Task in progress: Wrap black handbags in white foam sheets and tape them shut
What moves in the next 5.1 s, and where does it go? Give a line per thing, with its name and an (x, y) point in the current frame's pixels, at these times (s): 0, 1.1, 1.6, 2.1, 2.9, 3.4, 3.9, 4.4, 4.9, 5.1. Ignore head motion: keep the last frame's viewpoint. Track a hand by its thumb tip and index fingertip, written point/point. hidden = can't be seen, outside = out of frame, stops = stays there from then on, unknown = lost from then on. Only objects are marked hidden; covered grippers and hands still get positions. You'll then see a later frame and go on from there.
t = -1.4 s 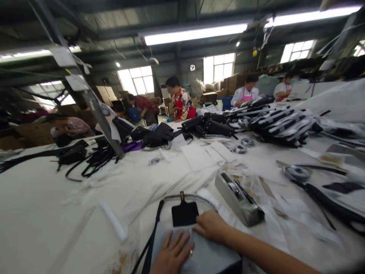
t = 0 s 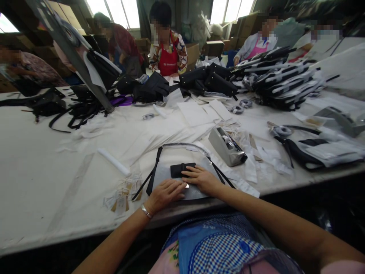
black handbag with grey-white cover: (182, 180) (180, 180) (181, 179) (182, 179) (180, 175) stops
rectangular white foam pad: (221, 110) (221, 110) (221, 110) (221, 110) (221, 110) (219, 108) (204, 104) (177, 179) stops
left hand: (181, 195)/(186, 184) (182, 202)/(190, 193) (182, 201)/(190, 193) (177, 197)/(188, 191) (179, 191)/(188, 183) unknown
right hand: (195, 181)/(181, 180) (186, 185)/(186, 185) (186, 183)/(184, 182) (201, 172)/(201, 158) (203, 187)/(194, 171) (221, 113)/(224, 108) (212, 115)/(211, 101) (199, 178)/(184, 173) (201, 182)/(184, 175) (202, 182)/(184, 176)

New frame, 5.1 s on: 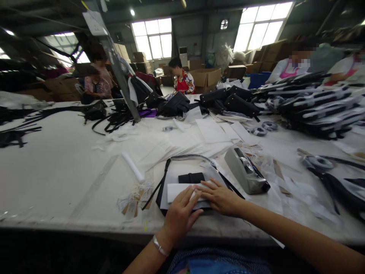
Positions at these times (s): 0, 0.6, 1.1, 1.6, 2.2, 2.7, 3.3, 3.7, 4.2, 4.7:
rectangular white foam pad: (187, 192) (188, 195) (194, 192) stops
white foam roll: (133, 167) (133, 167) (118, 164) (210, 209) (204, 207) hidden hidden hidden hidden hidden
left hand: (200, 212)/(200, 193) (202, 212)/(200, 193) (199, 209)/(200, 194) (192, 203)/(200, 191) (202, 213)/(202, 190) (197, 207)/(201, 192) (202, 204)/(205, 193) (203, 204)/(209, 193) stops
right hand: (213, 204)/(195, 193) (147, 176)/(148, 175) (140, 174)/(140, 172) (258, 205)/(248, 195) (233, 208)/(229, 202) (226, 210)/(221, 198) (217, 202)/(209, 195) (226, 197)/(219, 192) (208, 160)/(209, 158) (203, 172)/(203, 172)

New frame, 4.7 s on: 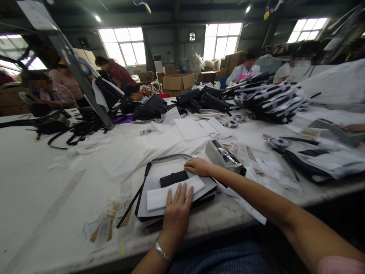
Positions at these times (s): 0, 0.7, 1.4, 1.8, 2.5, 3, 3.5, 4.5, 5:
black handbag with grey-white cover: (175, 190) (173, 192) (168, 191) (168, 192) (166, 193) (166, 191) (166, 191) (165, 191) (162, 194)
rectangular white foam pad: (176, 193) (172, 195) (166, 194) (165, 196) (164, 196) (165, 195) (165, 195) (161, 196) (158, 192)
thin translucent white wrapping strip: hidden hidden hidden (251, 180) (255, 171) (248, 168) (248, 169) (230, 175) (203, 222)
left hand: (187, 201)/(193, 188) (185, 203)/(192, 188) (182, 203)/(184, 188) (181, 203)/(184, 188) (181, 202)/(182, 188) (182, 203)/(184, 188) (182, 202)/(184, 187) (179, 200)/(176, 184) (175, 196)/(169, 180)
right hand: (185, 169)/(185, 169) (212, 198)/(208, 191) (210, 207)/(205, 188) (222, 193)/(219, 192) (259, 166)/(253, 165) (248, 168)/(249, 167) (248, 167)/(251, 168) (219, 180)/(216, 170) (204, 202)/(202, 203)

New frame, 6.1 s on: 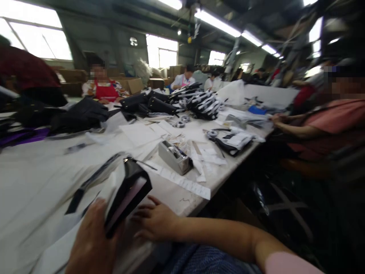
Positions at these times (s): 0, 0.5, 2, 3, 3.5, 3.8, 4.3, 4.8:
black handbag with grey-white cover: (103, 213) (105, 215) (106, 228) (102, 228) (103, 225) (104, 225) (108, 221) (107, 222)
rectangular white foam pad: (86, 225) (102, 218) (103, 237) (99, 235) (101, 232) (101, 233) (105, 230) (106, 228)
thin translucent white wrapping strip: (143, 245) (150, 240) (155, 242) (149, 210) (143, 211) (149, 207) (149, 210) (146, 204)
left hand: (120, 216)/(102, 200) (129, 218)/(121, 201) (118, 243)/(134, 219) (117, 239)/(135, 211) (125, 235)/(140, 211) (126, 232)/(140, 209) (130, 232)/(142, 211) (128, 235)/(138, 208)
right hand: (136, 241)/(134, 221) (138, 220)/(133, 215) (129, 179)/(129, 171) (150, 210)/(137, 213) (147, 210)/(135, 206) (125, 199)/(119, 194) (132, 192)/(134, 192) (149, 220)/(135, 197)

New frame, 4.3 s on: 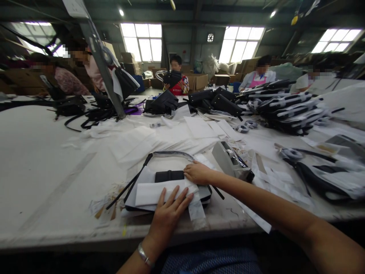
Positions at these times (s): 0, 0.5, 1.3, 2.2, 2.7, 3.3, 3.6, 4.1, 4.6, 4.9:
thin translucent white wrapping strip: (193, 198) (195, 192) (194, 204) (198, 227) (200, 228) (199, 228) (201, 235) (192, 190) stops
left hand: (181, 206)/(192, 196) (178, 207)/(191, 192) (188, 203)/(194, 191) (188, 203)/(193, 190) (189, 203)/(194, 190) (188, 201)/(193, 188) (188, 201)/(194, 189) (187, 202)/(190, 198) (185, 201)/(192, 191) (184, 202)/(192, 191)
right hand: (185, 175)/(185, 176) (195, 207)/(188, 181) (205, 233)/(199, 221) (206, 240)/(199, 244) (205, 234)/(197, 235) (211, 245)/(198, 246) (213, 247)/(200, 250) (194, 184)/(189, 185) (189, 183)/(190, 183) (187, 183)/(189, 181)

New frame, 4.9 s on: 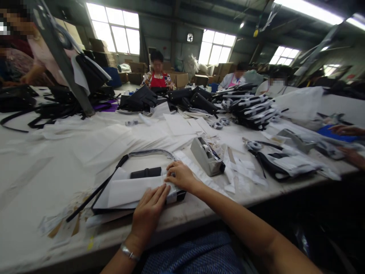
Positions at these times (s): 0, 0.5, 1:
right hand: (165, 179)/(168, 178) (212, 149)/(212, 153) (213, 145)/(215, 151)

